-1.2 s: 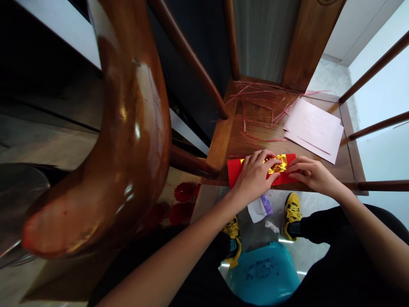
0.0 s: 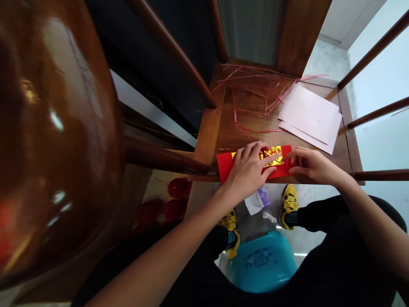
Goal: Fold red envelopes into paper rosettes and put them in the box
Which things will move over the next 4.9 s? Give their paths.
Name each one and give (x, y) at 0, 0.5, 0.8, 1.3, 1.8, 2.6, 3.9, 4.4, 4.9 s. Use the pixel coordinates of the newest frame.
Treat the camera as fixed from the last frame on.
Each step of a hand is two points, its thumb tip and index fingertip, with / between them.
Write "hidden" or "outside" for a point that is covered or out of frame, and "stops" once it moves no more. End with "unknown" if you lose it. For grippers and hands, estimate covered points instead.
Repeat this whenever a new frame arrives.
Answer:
left hand: (273, 167)/(280, 153) (273, 168)/(281, 155) (271, 168)/(276, 150) (273, 168)/(270, 141) (259, 163)/(267, 160) (273, 164)/(280, 156) (272, 162)/(276, 156) (273, 165)/(274, 159) (271, 166)/(275, 161)
right hand: (287, 171)/(285, 163) (288, 178)/(283, 148) (269, 192)/(276, 156) (280, 175)/(283, 160) (274, 196)/(275, 181) (266, 184)/(263, 183) (283, 177)/(277, 175) (282, 170)/(281, 167) (281, 171)/(284, 169)

